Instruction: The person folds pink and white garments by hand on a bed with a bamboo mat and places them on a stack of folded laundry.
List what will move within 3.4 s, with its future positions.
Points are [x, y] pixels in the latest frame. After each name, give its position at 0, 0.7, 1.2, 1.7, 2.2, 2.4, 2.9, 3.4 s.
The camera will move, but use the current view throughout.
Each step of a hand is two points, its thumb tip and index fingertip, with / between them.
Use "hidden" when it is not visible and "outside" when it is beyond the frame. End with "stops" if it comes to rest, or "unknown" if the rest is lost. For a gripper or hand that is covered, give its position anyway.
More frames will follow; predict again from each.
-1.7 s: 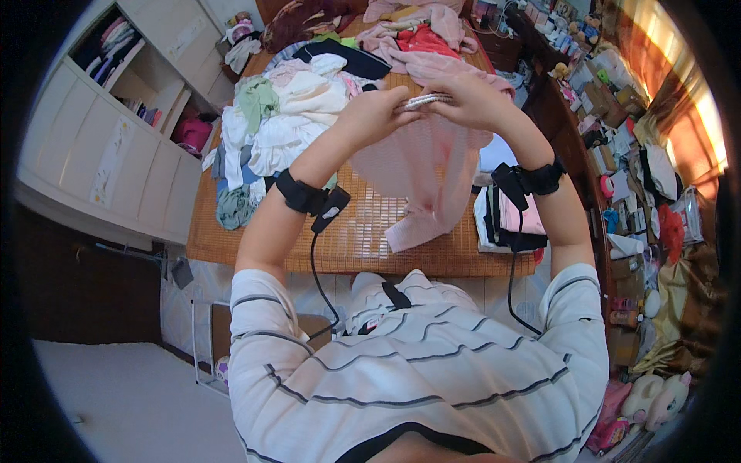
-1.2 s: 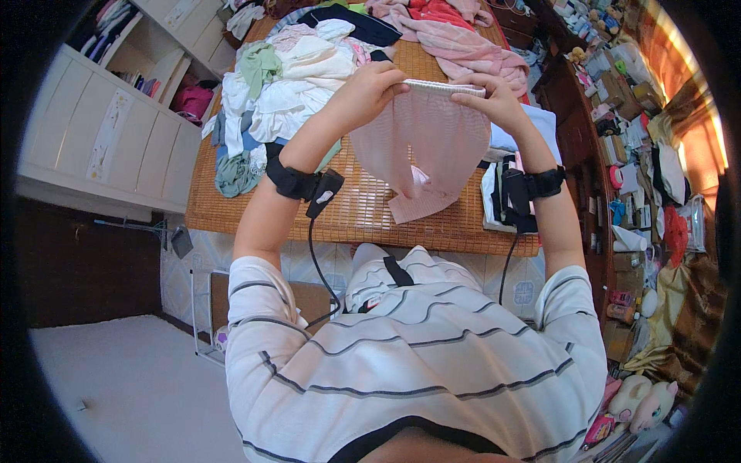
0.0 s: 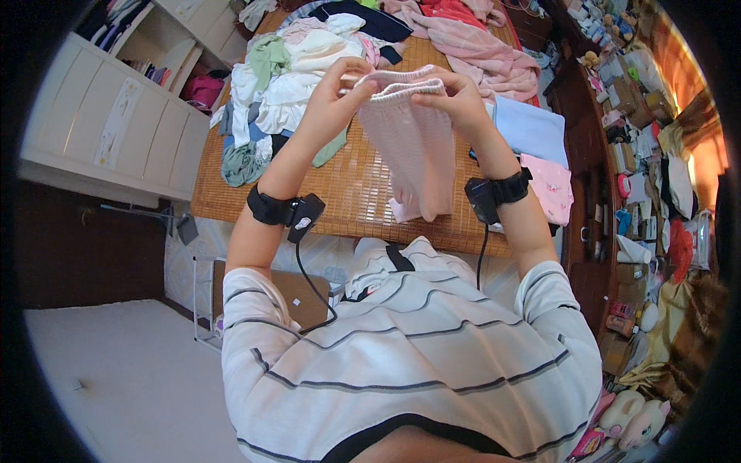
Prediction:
pink and white striped pants: [412, 145] [418, 147] [435, 114] [432, 48] [432, 61] [437, 67] [429, 97] [406, 125]
left hand: [375, 84]/[375, 76] [378, 94]/[391, 88] [391, 53]/[392, 32] unknown
right hand: [414, 103]/[410, 87] [425, 94]/[428, 85] [437, 31]/[440, 23] unknown

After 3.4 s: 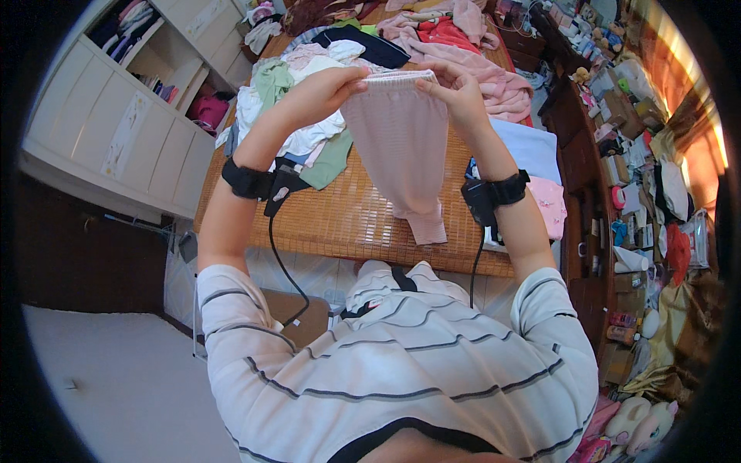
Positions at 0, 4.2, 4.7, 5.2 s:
pink and white striped pants: [404, 148] [189, 157] [192, 166] [197, 153]
right hand: [418, 85]/[421, 65] [317, 206]/[311, 181] [330, 202]/[330, 198] [361, 183]/[365, 179]

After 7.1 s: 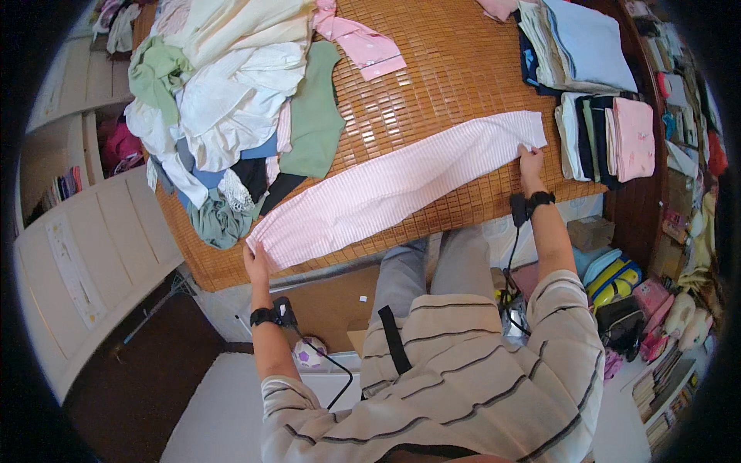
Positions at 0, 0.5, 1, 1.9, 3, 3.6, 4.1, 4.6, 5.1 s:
pink and white striped pants: [394, 188] [395, 185] [398, 186] [396, 185] [505, 171] [480, 161] [476, 163] [478, 164] [455, 157]
left hand: [258, 243]/[256, 239] [255, 236]/[253, 232] [242, 227]/[242, 225] [244, 217]/[243, 218] [495, 184]/[474, 146] [440, 202]/[433, 184] [409, 214]/[409, 201] [416, 210]/[417, 200] [419, 233]/[427, 218]
right hand: [518, 146]/[528, 145] [521, 149]/[526, 152] [538, 148]/[544, 153] [463, 175]/[464, 154] [490, 216]/[470, 172] [535, 160]/[529, 151] [541, 161]/[540, 157] [502, 179]/[512, 160] [467, 174]/[472, 150]

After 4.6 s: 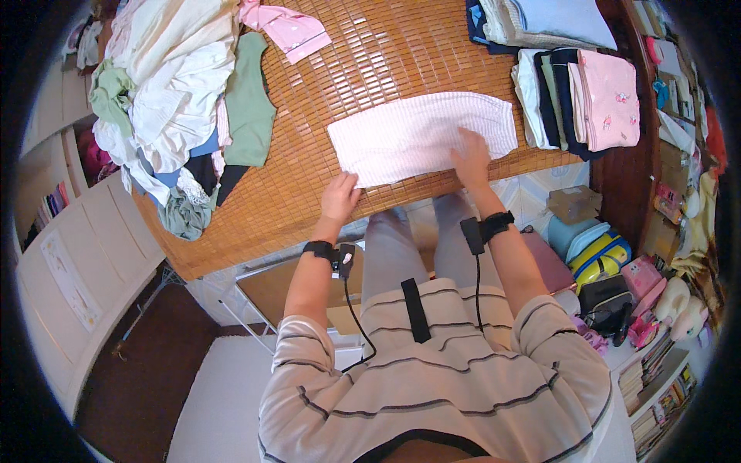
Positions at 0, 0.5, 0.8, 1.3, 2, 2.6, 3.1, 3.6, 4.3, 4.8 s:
pink and white striped pants: [421, 135] [398, 130] [394, 121] [398, 120] [397, 127] [386, 168] [399, 137] [397, 129] [402, 130] [407, 139]
left hand: [356, 189]/[355, 179] [366, 211]/[372, 195] [389, 215]/[393, 196] [351, 173]/[338, 168] [356, 195]/[356, 194] [348, 230]/[351, 202] [354, 132]/[366, 143] [369, 94]/[369, 84] [405, 106]/[411, 86] [366, 130]/[364, 116]
right hand: [453, 151]/[464, 128] [415, 147]/[418, 120] [423, 128]/[401, 104] [414, 164]/[417, 165] [400, 208]/[399, 215] [407, 249]/[409, 261] [441, 179]/[433, 195] [429, 122]/[419, 123] [398, 151]/[409, 127] [449, 150]/[451, 152]

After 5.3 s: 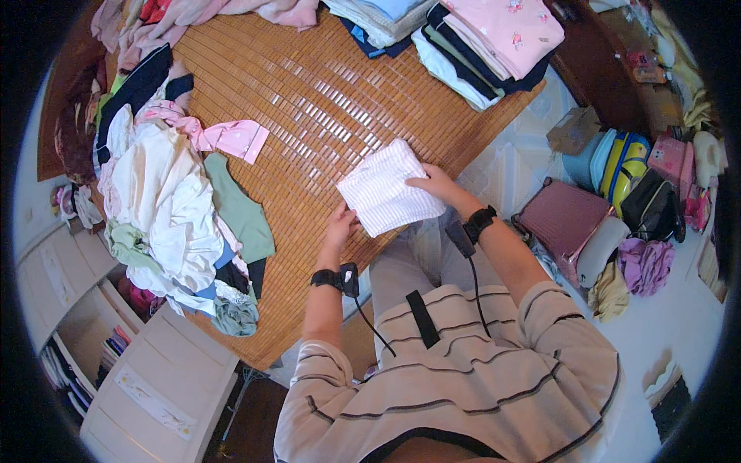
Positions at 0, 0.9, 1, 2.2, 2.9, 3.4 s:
pink and white striped pants: [390, 188] [514, 39] [516, 35] [500, 27] [504, 17] [504, 17]
left hand: [355, 210]/[351, 197] [422, 52]/[449, 44] [434, 45]/[453, 42] [492, 35]/[474, 6] [417, 297]/[415, 300] [429, 297]/[434, 296]
right hand: [407, 181]/[407, 176] [546, 18]/[528, 13] [547, 14]/[531, 9] [503, 28]/outside [501, 85]/[488, 58] [544, 122]/[536, 113]

